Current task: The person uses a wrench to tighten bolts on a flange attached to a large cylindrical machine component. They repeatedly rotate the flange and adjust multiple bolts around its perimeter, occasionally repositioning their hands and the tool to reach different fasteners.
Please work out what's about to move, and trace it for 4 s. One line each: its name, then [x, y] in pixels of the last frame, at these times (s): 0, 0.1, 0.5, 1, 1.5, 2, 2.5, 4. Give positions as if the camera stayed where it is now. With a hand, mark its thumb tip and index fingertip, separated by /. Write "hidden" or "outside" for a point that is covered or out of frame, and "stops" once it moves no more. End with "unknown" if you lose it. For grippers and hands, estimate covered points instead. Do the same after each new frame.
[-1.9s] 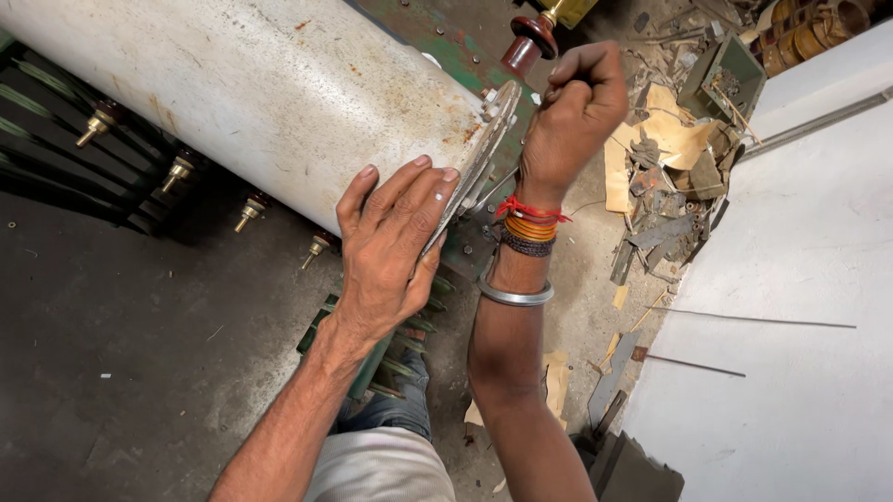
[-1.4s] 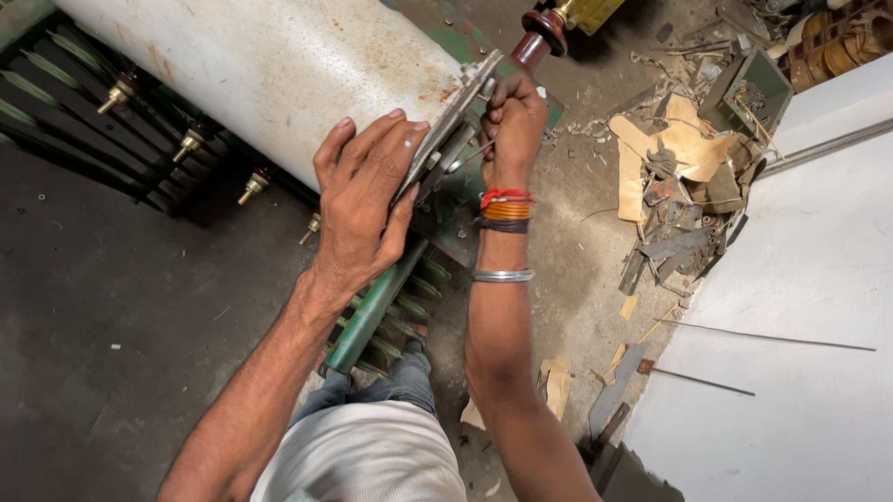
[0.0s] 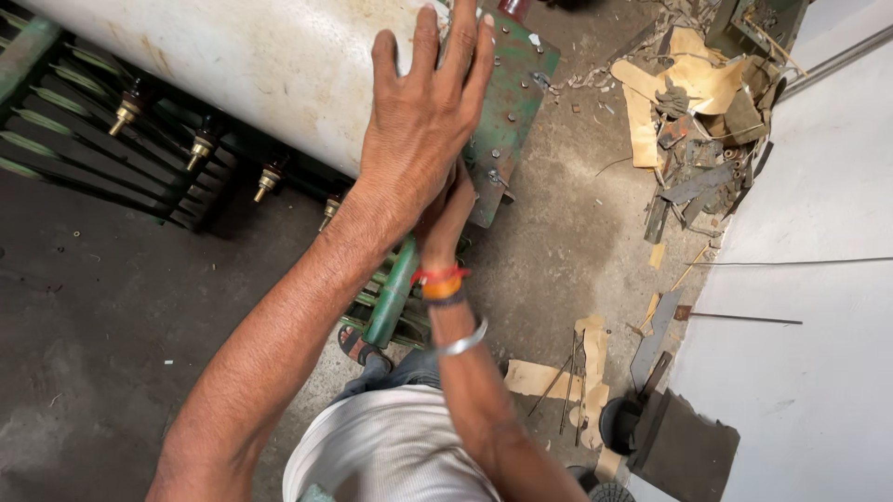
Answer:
small steel wrench: hidden hidden hidden [442, 177] [432, 158] hidden hidden hidden
left hand: [444, 93]/[470, 24] [453, 90]/[474, 32] [465, 103]/[486, 29] [447, 87]/[443, 3] [441, 88]/[448, 27] [448, 101]/[457, 48] [440, 105]/[447, 64] [447, 138]/[458, 97]
right hand: [437, 156]/[444, 138] [438, 171]/[429, 162] [446, 168]/[441, 153] [455, 180]/[444, 195] [438, 178]/[425, 187] [423, 157]/[412, 176] [485, 155]/[472, 154] [455, 154]/[442, 139]

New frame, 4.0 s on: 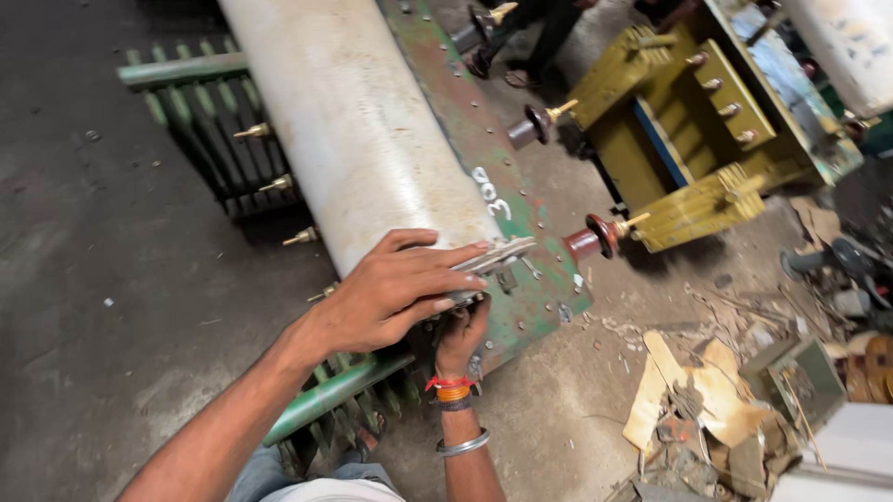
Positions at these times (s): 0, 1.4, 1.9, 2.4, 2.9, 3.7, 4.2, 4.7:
small steel wrench: hidden hidden hidden hidden [433, 326] [465, 323] [488, 321] [471, 296]
left hand: [446, 307]/[474, 286] [446, 292]/[462, 288] [443, 298]/[456, 295] [439, 296]/[455, 292] [444, 294]/[459, 291] [446, 288]/[479, 238] [450, 290]/[484, 257] [439, 288]/[472, 251]
right hand: [463, 310]/[464, 290] [428, 319]/[431, 304] [384, 298]/[435, 309] [403, 295]/[439, 299] [417, 311]/[454, 304] [482, 361]/[458, 346] [561, 361]/[550, 363] [553, 302]/[540, 295]

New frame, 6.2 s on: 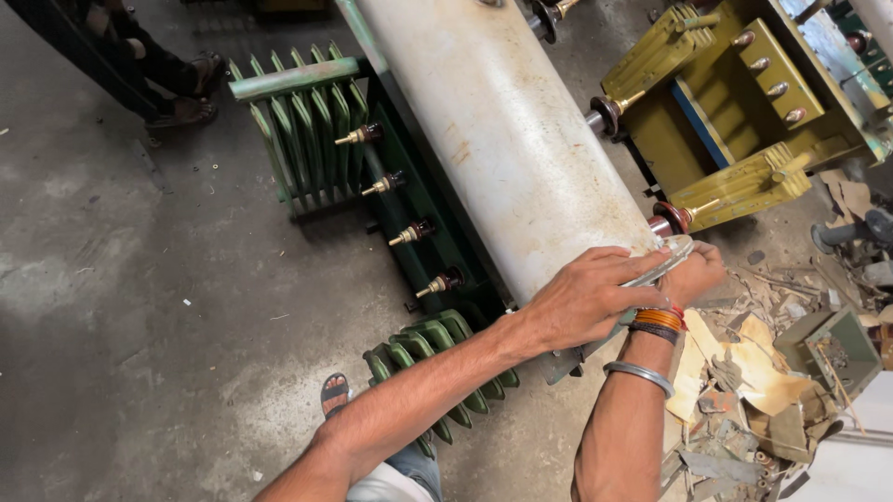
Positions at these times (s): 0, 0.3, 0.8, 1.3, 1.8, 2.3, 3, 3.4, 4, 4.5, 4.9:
small steel wrench: hidden hidden hidden hidden hidden hidden hidden hidden [509, 392] [479, 404] [456, 414]
left hand: [622, 307]/[666, 304] [617, 310]/[655, 307] [638, 312]/[669, 311] [633, 310]/[660, 307] [625, 321]/[655, 313] [622, 319]/[653, 311] [639, 310]/[665, 301] [655, 305]/[678, 304] [644, 304]/[659, 303] [683, 288]/[718, 284] [425, 328]/[417, 299]
right hand: [684, 245]/[683, 250] [658, 258]/[653, 252] [624, 263]/[619, 258] [599, 295]/[618, 277] [547, 310]/[615, 284] [555, 312]/[603, 286] [610, 313]/[596, 293] [578, 288]/[581, 280] [507, 381]/[498, 389] [489, 437]/[483, 450] [500, 495]/outside

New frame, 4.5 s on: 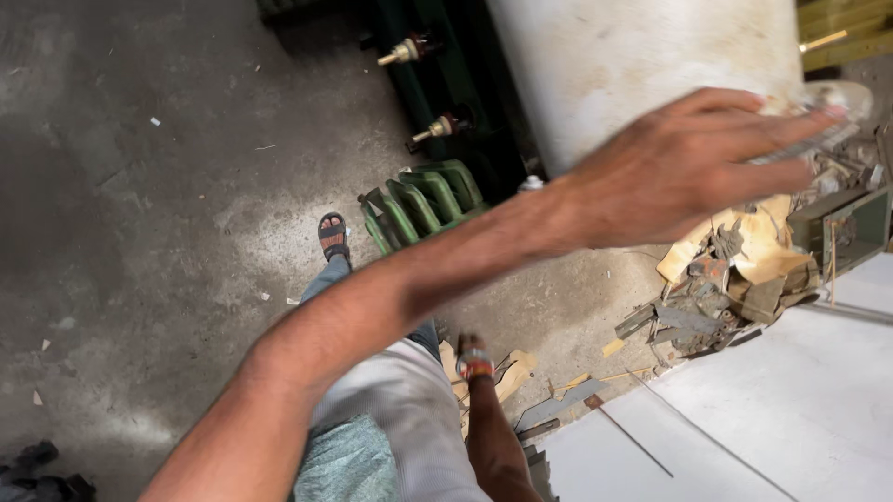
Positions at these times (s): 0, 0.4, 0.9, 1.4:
small steel wrench: [462, 276] [437, 282] [407, 289] [410, 267]
left hand: [766, 173]/[830, 172] [406, 187]/[399, 149] [245, 383]/[244, 378] [319, 245]/[323, 239]
right hand: [468, 307]/[461, 318] [471, 359]/[464, 365] [400, 279]/[398, 283] [407, 261]/[405, 266]

